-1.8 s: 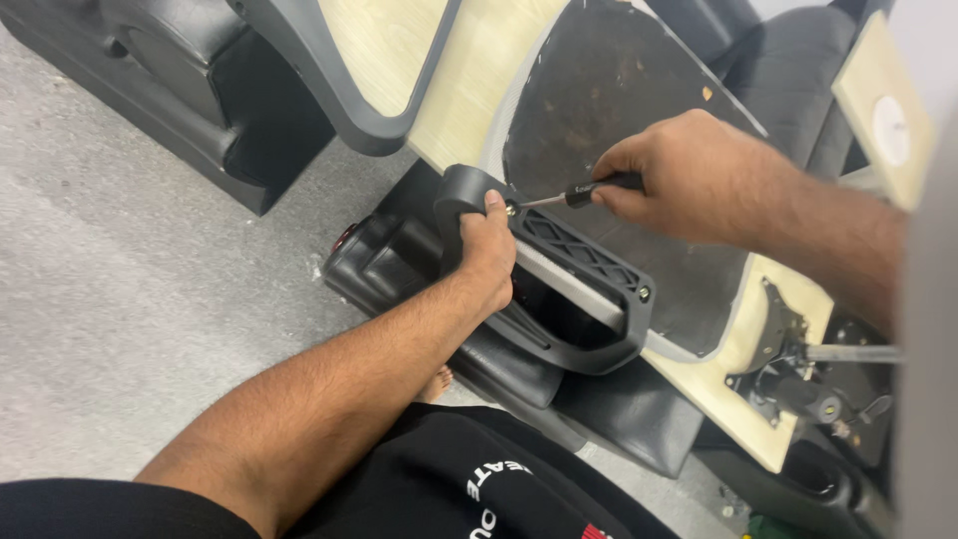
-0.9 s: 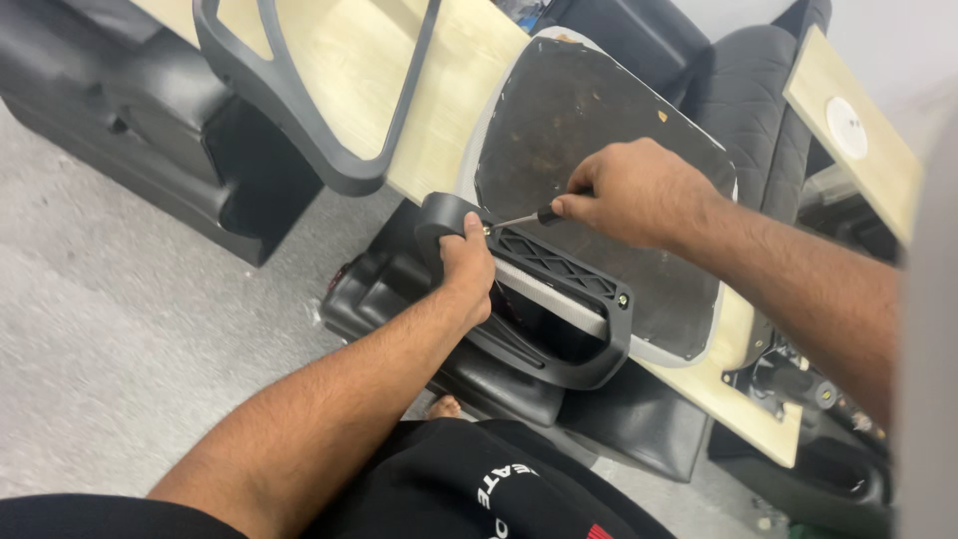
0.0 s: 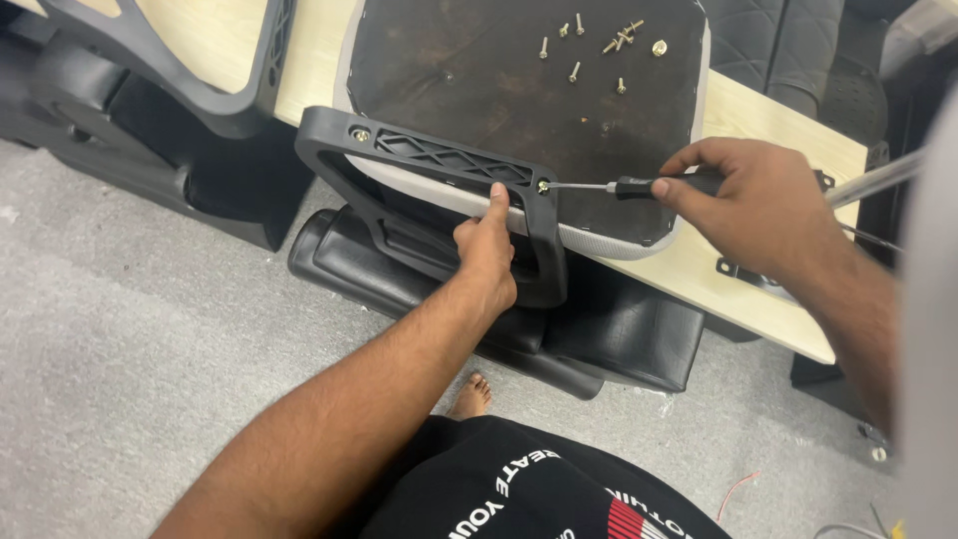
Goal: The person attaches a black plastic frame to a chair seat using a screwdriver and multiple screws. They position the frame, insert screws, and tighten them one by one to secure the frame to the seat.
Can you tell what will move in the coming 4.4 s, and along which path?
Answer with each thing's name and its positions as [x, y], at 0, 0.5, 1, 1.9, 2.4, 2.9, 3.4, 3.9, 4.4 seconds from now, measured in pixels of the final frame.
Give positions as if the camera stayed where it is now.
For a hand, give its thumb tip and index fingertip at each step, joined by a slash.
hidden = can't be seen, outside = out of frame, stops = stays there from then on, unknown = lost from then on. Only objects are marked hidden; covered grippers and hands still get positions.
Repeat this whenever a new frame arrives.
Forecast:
black-handled screwdriver: [636, 187] [632, 191] [629, 178] [600, 175] [601, 166] [601, 160] [584, 166] [597, 158] [581, 150]
black plastic armrest frame: [442, 195] [446, 199] [443, 207] [437, 212] [440, 220] [435, 218] [435, 213] [427, 202] [430, 200]
left hand: [500, 188]/[497, 219] [526, 197]/[485, 232] [526, 199]/[489, 233] [527, 207]/[486, 241] [524, 208]/[480, 244] [522, 209]/[474, 241] [521, 207]/[474, 241] [517, 198]/[471, 233] [516, 198]/[470, 229]
right hand: [662, 199]/[673, 184] [655, 188]/[674, 187] [663, 189]/[658, 148] [623, 187]/[626, 170] [621, 165]/[610, 154] [621, 129]/[616, 135] [609, 117]/[619, 136] [646, 108]/[649, 130] [623, 89]/[625, 111]

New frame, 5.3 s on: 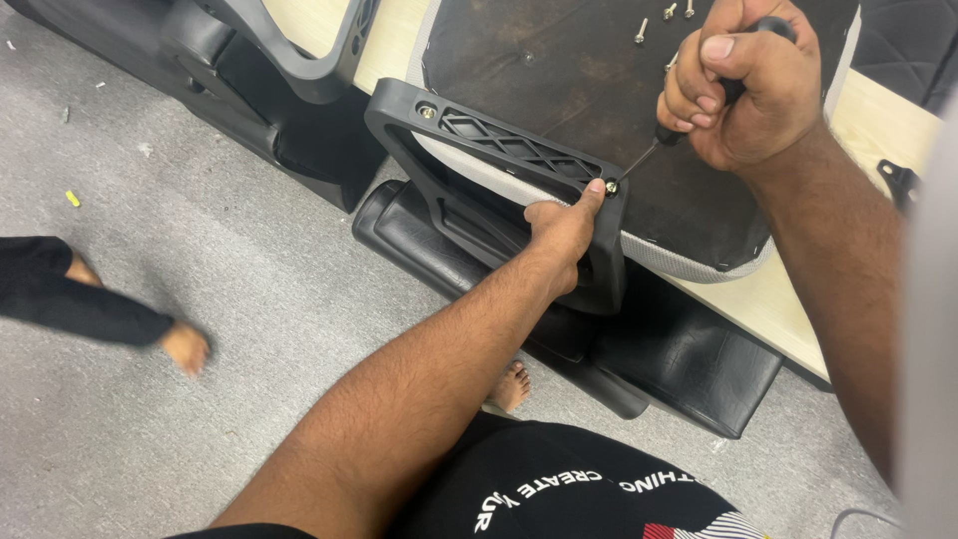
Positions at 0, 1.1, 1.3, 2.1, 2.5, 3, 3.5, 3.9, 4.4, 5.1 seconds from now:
black-handled screwdriver: [677, 127] [681, 140] [714, 144] [714, 135] [723, 140] [734, 142] [686, 156] [622, 249] [607, 273] [697, 161]
right hand: [719, 43]/[731, 81] [722, 49]/[736, 70] [806, 37]/[804, 73] [790, 43]/[814, 50] [813, 65]/[830, 74] [828, 70]/[845, 79] [728, 96]/[750, 102] [589, 250]/[613, 242] [574, 280]/[587, 266] [740, 107]/[773, 111]

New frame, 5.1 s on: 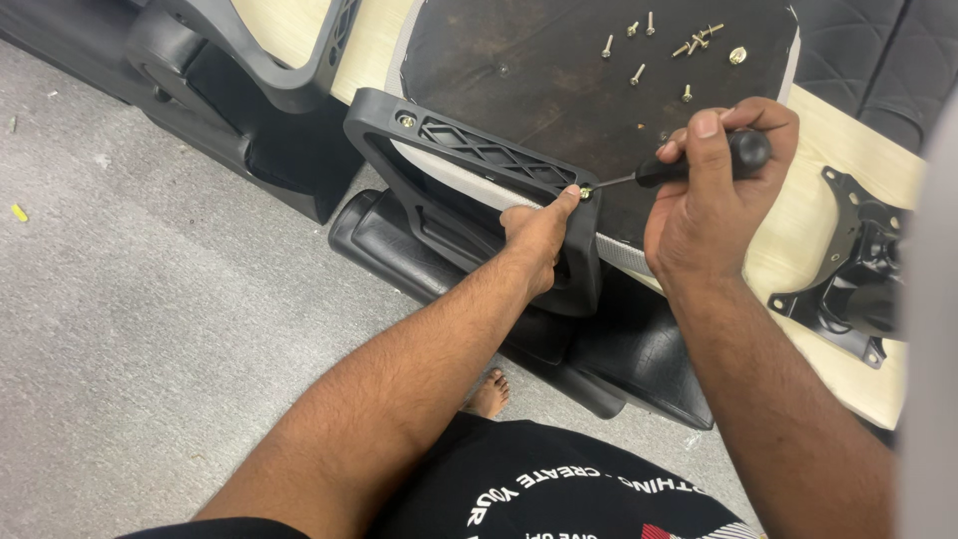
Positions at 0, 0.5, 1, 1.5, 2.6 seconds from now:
black-handled screwdriver: [666, 168] [667, 166] [663, 163] [648, 152] [665, 133]
right hand: [704, 118]/[733, 123] [707, 154]/[745, 116] [694, 150]/[736, 100] [649, 147]/[698, 79] [692, 90]/[729, 81]

